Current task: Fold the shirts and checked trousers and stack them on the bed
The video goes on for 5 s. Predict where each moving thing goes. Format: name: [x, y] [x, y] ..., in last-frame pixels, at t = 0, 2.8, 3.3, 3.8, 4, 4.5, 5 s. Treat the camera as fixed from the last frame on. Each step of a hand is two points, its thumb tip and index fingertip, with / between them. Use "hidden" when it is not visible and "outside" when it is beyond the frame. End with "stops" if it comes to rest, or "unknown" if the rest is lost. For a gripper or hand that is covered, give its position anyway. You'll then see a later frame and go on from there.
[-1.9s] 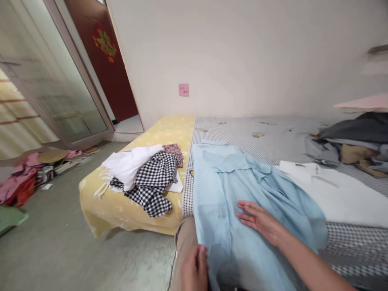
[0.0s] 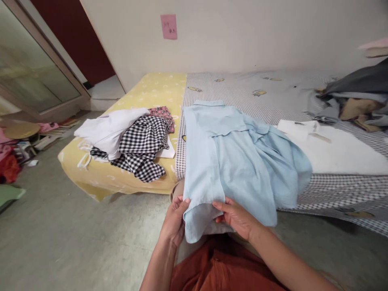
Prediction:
light blue shirt: [233, 164] [227, 149] [224, 146] [227, 149] [227, 148] [225, 149] [226, 152]
left hand: [192, 198]/[187, 201] [197, 145]/[196, 137] [194, 146]/[193, 137] [196, 146]/[196, 137] stops
right hand: [211, 203]/[211, 201] [238, 140]/[234, 140] [255, 123]/[258, 125] [266, 103]/[263, 107] [264, 99]/[266, 100] [210, 91]/[209, 99] [212, 131]/[210, 125]

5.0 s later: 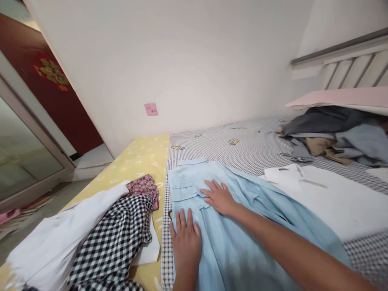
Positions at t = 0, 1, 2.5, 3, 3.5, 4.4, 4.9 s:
light blue shirt: [229, 226] [228, 218] [234, 219] [235, 218] [222, 228] [215, 238] [217, 245]
right hand: [205, 197]/[201, 189] [229, 248]/[221, 225] unknown

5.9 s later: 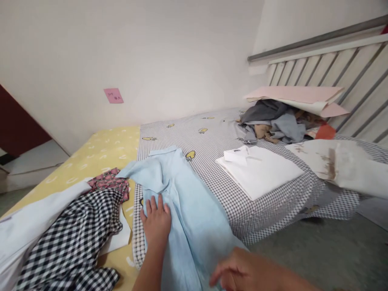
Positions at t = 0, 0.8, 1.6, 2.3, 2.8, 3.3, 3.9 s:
light blue shirt: [185, 212] [178, 196] [179, 194] [180, 194] [182, 192] [185, 201] [188, 218]
left hand: [164, 206]/[159, 195] [162, 209]/[160, 197] [162, 211]/[160, 198] [161, 210]/[159, 198] [161, 209]/[159, 198] [163, 207]/[159, 196] [179, 246]/[178, 237]
right hand: [219, 275]/[210, 284] [180, 167]/[181, 159] [185, 158]/[188, 160] [192, 158]/[194, 159] [190, 161]/[188, 155] [206, 192]/[203, 183] [257, 268]/[240, 235]

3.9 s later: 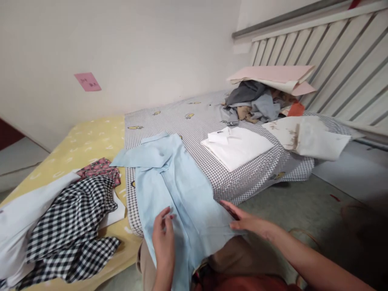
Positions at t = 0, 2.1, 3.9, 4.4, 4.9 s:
light blue shirt: [176, 192] [167, 183] [171, 181] [165, 177] [165, 173]
left hand: [168, 213]/[168, 208] [152, 182]/[146, 176] unknown
right hand: [229, 218]/[219, 200] [173, 167]/[174, 160] [178, 167]/[180, 159] stops

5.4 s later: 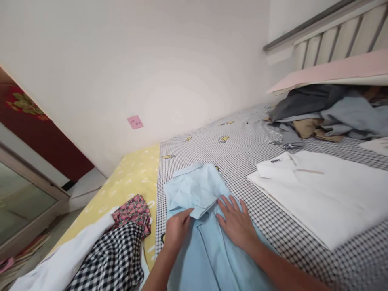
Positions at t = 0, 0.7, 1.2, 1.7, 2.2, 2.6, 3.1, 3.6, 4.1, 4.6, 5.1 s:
light blue shirt: [203, 224] [205, 224] [209, 232] [233, 281] [233, 281] [232, 282] [227, 279] [228, 286] [230, 276] [231, 285] [210, 244]
left hand: [189, 217]/[196, 210] [209, 205]/[202, 193] [214, 226]/[213, 208] outside outside outside outside outside outside outside [180, 262]/[182, 253]
right hand: [219, 213]/[217, 199] [222, 214]/[218, 199] [222, 214]/[217, 199] [295, 277]/[279, 258] outside outside outside outside outside outside [255, 253]/[253, 251]

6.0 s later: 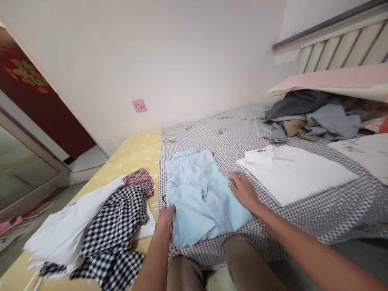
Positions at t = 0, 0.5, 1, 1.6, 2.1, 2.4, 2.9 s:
left hand: [178, 203]/[175, 201] [177, 203]/[175, 201] [176, 201]/[175, 201] [165, 202]/[166, 198] [190, 242]/[192, 256] [195, 229]/[191, 240] [199, 207]/[198, 199]
right hand: [230, 183]/[227, 175] [210, 178]/[206, 176] [205, 197]/[202, 188] stops

